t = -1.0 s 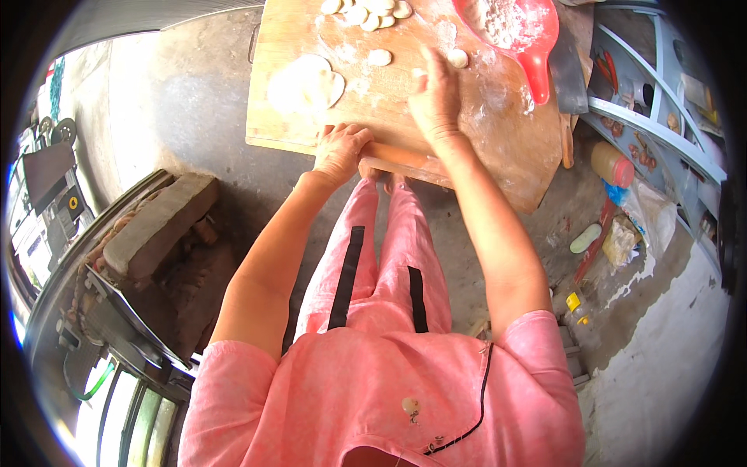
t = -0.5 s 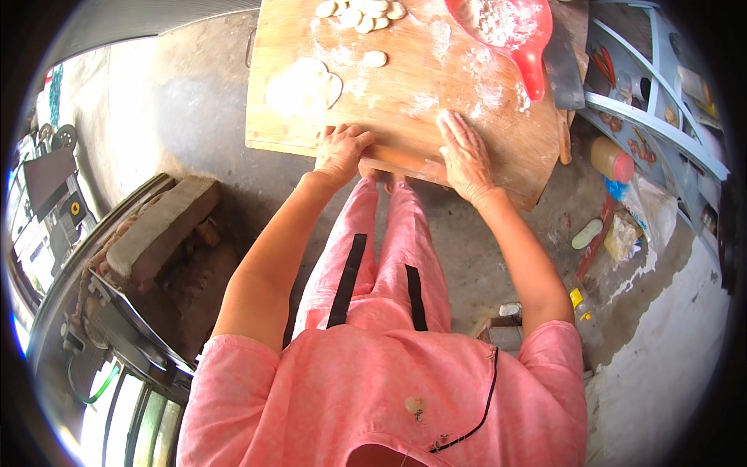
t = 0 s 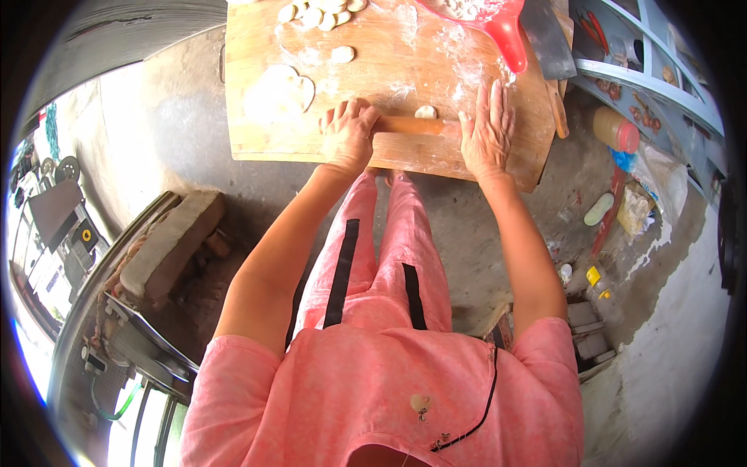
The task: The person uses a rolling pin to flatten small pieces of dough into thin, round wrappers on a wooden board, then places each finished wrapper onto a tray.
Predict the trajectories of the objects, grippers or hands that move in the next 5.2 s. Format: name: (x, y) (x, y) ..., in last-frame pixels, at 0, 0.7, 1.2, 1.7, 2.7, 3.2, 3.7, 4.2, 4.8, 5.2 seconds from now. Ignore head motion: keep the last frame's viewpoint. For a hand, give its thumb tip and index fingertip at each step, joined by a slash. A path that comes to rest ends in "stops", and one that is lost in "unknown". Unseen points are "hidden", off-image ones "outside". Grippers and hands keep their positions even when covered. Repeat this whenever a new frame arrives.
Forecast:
wooden rolling pin: (411, 125) (419, 110) (418, 128) (419, 110) (413, 143) (409, 127) (407, 130) (401, 109) (418, 132) (425, 135)
small round dough piece: (426, 113) (426, 113) (426, 113) (426, 113) (426, 113) (426, 113) (412, 118) (406, 101) (420, 124) (424, 122)
left hand: (370, 127)/(377, 117) (397, 117)/(382, 76) (396, 152)/(380, 109) (395, 114)/(374, 74) (380, 119)/(374, 110) unknown
right hand: (461, 115)/(485, 85) (463, 81)/(486, 55) (459, 113)/(483, 84) (456, 79)/(483, 51) (442, 157)/(448, 139) (437, 114)/(460, 80) (443, 107)/(464, 73) (424, 53)/(448, 23) (434, 107)/(452, 69) (441, 138)/(438, 102)

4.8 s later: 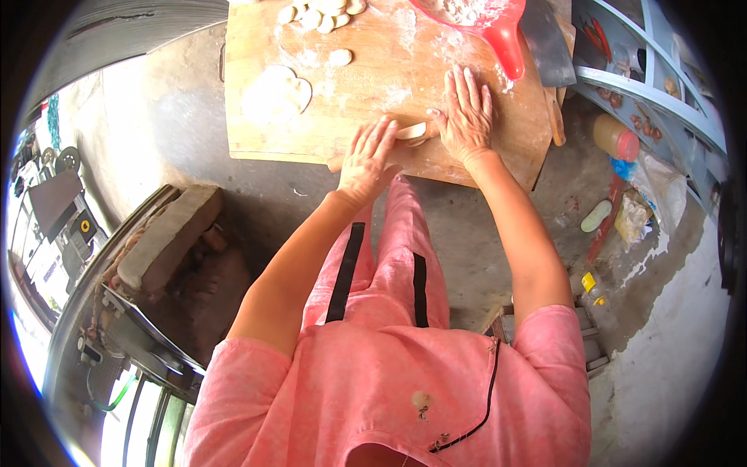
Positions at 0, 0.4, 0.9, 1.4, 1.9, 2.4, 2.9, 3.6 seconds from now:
wooden rolling pin: (413, 137) (420, 139) (442, 129) (456, 72) (460, 78) (484, 110) stops
small round dough piece: (411, 132) (416, 129) (313, 126) (267, 101) (292, 135) (366, 303) (375, 430) (433, 409)
left hand: (396, 165)/(391, 125) (406, 127)/(404, 124) (306, 116)/(310, 114) (278, 88)/(279, 86) (291, 119)/(291, 113) (330, 179)/(344, 167) (365, 250)/(377, 245) (443, 321)/(451, 320)
right hand: (431, 111)/(450, 74) (437, 142)/(435, 107) (475, 164)/(485, 150) (478, 123)/(494, 112) (467, 152)/(494, 133) (439, 283)/(449, 281) (364, 300)/(375, 301) outside

